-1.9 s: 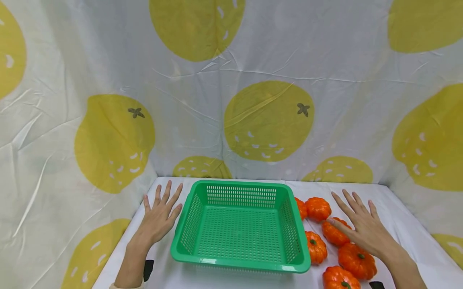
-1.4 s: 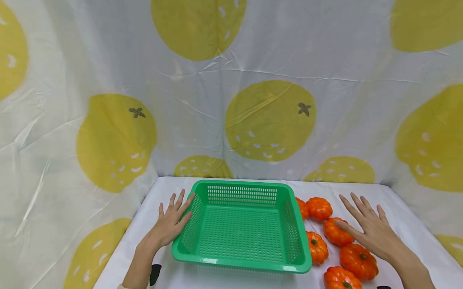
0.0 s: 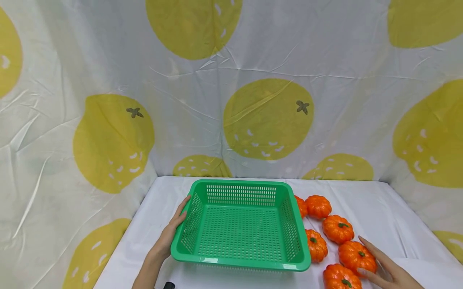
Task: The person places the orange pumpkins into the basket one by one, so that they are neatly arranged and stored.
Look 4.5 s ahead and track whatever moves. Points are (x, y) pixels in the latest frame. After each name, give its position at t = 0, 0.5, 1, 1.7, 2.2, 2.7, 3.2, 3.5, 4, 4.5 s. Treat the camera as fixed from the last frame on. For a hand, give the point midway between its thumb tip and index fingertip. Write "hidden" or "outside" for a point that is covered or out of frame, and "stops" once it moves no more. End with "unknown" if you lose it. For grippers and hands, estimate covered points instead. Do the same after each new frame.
orange pumpkin: (357, 258) (359, 252) (325, 211) (256, 196) (225, 197) (215, 208) stops
right hand: (365, 253) (365, 248) (333, 210) (262, 192) (230, 194) (219, 206) (220, 210) (220, 209) (217, 207) (243, 180)

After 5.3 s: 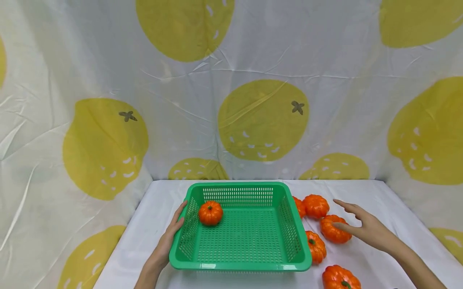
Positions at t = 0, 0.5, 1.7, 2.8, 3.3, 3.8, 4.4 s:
orange pumpkin: (336, 229) (336, 229) (339, 231) (335, 207) (295, 189) (265, 186) (235, 188)
right hand: (339, 213) (348, 224) (344, 229) (340, 203) (301, 185) (269, 181) (238, 184)

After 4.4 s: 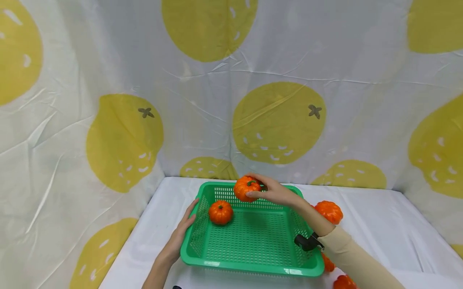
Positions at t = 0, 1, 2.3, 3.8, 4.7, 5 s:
orange pumpkin: (247, 189) (242, 207) (245, 214) stops
right hand: (251, 186) (244, 205) (249, 212) (336, 198) (338, 211) (336, 211)

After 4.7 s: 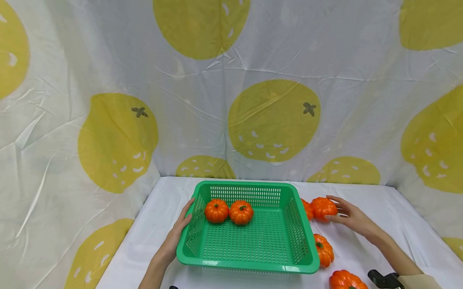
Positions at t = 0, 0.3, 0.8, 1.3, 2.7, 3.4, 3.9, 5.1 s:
orange pumpkin: (323, 210) (323, 210) (328, 213) (337, 220) (340, 224) (336, 226) (343, 228) (315, 197)
right hand: (333, 207) (331, 207) (336, 211) (345, 218) (341, 221) (341, 216) (342, 224) (318, 193)

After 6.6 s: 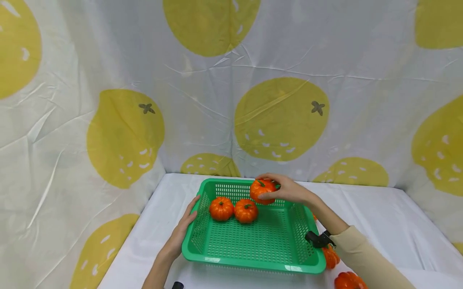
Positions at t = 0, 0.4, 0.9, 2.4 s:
orange pumpkin: (263, 191) (255, 196) (267, 199) (273, 214)
right hand: (263, 189) (255, 193) (265, 197) (273, 212)

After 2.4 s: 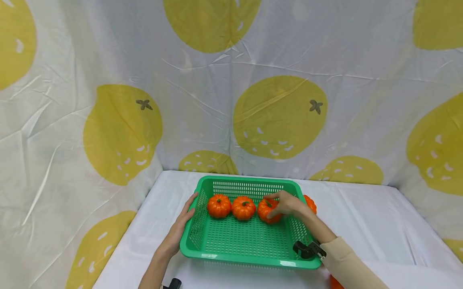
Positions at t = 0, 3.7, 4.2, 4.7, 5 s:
orange pumpkin: (336, 283) (357, 270) (354, 241) (322, 222) (299, 217)
right hand: (270, 209) (365, 270) (361, 240) (329, 220) (305, 216)

